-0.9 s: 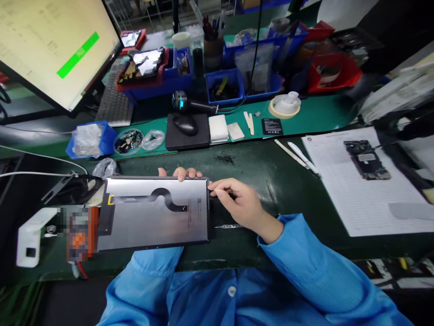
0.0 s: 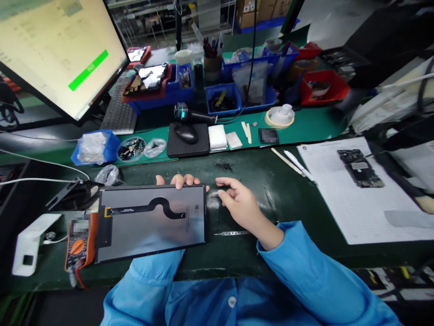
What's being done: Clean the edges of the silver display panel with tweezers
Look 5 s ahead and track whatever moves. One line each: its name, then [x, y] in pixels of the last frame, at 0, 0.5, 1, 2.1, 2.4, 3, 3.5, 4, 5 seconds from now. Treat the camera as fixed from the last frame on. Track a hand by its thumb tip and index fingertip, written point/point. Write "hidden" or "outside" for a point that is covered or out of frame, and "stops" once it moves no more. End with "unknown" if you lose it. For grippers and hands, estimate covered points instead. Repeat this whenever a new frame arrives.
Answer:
left hand: [159, 176]/[178, 190] [164, 176]/[185, 193] [165, 176]/[184, 192] [154, 176]/[171, 188] [152, 176]/[168, 186] [160, 174]/[176, 190] [157, 175]/[171, 188] [155, 176]/[168, 187] [162, 175]/[177, 189]
right hand: [219, 193]/[214, 183] [209, 201]/[208, 202] [214, 200]/[213, 207] [213, 215]/[212, 222] [213, 225]/[214, 232] [209, 202]/[207, 200] [210, 221]/[211, 226] [211, 214]/[210, 219] [205, 212]/[207, 216]

